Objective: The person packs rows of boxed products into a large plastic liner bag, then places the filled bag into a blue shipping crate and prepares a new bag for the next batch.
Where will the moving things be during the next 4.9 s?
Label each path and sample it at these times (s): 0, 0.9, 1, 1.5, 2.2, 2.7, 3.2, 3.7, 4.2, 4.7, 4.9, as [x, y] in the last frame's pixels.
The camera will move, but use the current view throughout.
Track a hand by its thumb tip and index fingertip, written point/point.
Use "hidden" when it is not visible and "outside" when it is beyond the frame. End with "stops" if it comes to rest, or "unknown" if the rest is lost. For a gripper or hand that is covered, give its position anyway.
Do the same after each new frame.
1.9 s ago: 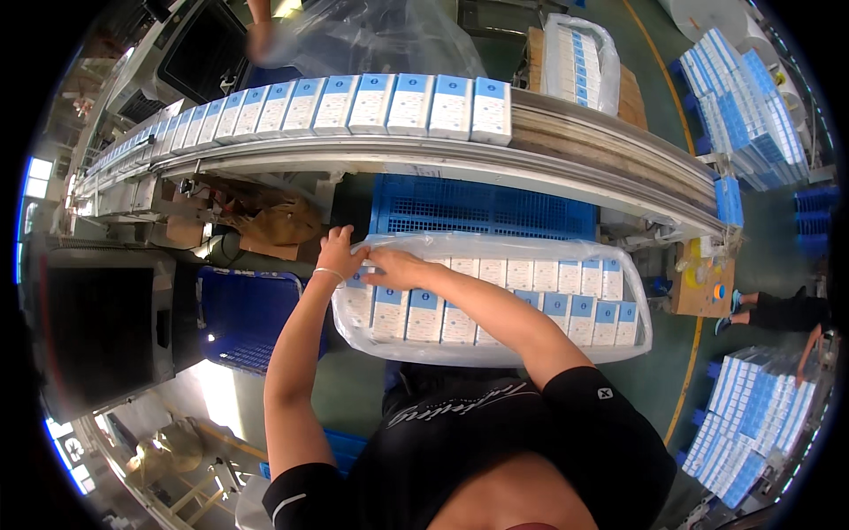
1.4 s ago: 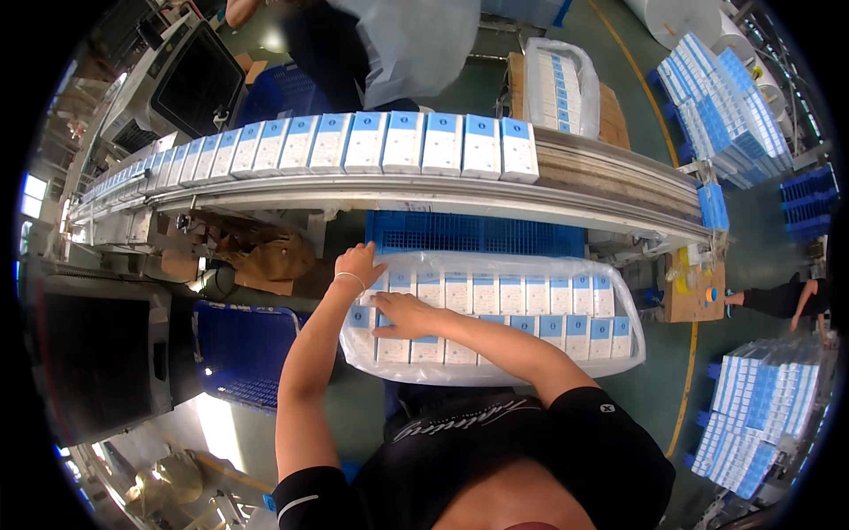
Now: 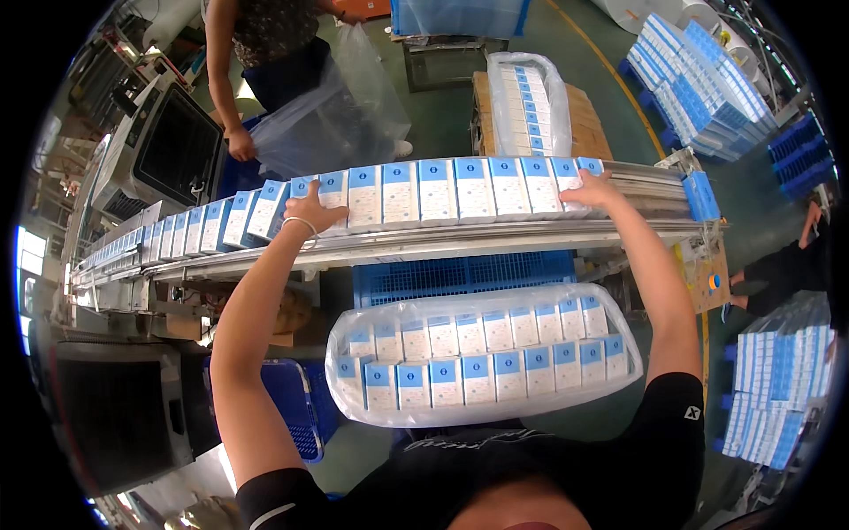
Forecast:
clear plastic liner bag: [483, 355] [483, 355] [483, 355] [483, 355] [496, 351] [479, 360] [474, 363] [463, 353] [473, 356] stops
row of blue and white boxes: [438, 189] [497, 215] [500, 288] [479, 332] stops
row of blue and white boxes: [186, 232] [186, 232] [186, 232] [186, 232] [186, 232] [186, 232] [186, 232] [186, 232] [379, 196] [409, 192] [427, 188]
left hand: [344, 210]/[309, 179] [355, 223]/[315, 178] [365, 302]/[331, 259] [322, 293]/[327, 316] [339, 305]/[328, 303] [320, 372]/[319, 369] [310, 339]/[290, 336] [310, 341]/[300, 328] [272, 215]/[239, 218] [313, 211]/[267, 199] [335, 211]/[301, 185]
right hand: [562, 196]/[582, 171] [619, 224]/[638, 200] [612, 284]/[633, 255] [613, 263]/[610, 281] [618, 285]/[627, 279] [639, 353]/[636, 342] [488, 355]/[484, 328] [384, 343]/[373, 323] [527, 188]/[550, 165] [541, 190]/[566, 169] [552, 195]/[578, 169]

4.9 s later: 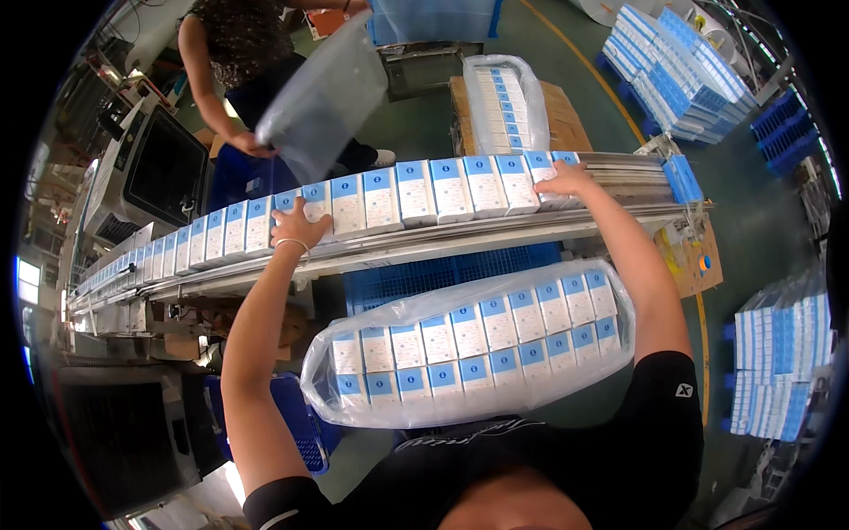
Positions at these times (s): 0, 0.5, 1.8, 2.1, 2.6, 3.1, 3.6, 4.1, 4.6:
row of blue and white boxes: [417, 192] [433, 194] [487, 386] [493, 375] [490, 376] [482, 383] stops
row of blue and white boxes: [186, 248] [186, 248] [186, 248] [186, 248] [186, 248] [186, 248] [328, 216] [381, 203] [426, 193]
left hand: [330, 220]/[294, 198] [349, 220]/[320, 198] [336, 401]/[309, 378] [377, 386]/[374, 353] [377, 387]/[372, 362] [370, 245]/[358, 210] [254, 216]/[239, 210] [271, 228]/[237, 229] [327, 220]/[292, 200]
right hand: [535, 190]/[559, 164] [546, 189]/[560, 175] [632, 339]/[635, 317] [603, 328]/[598, 299] [548, 335]/[538, 301] [410, 211]/[422, 181] [466, 183]/[482, 155] [509, 185]/[520, 166] [536, 190]/[556, 166]

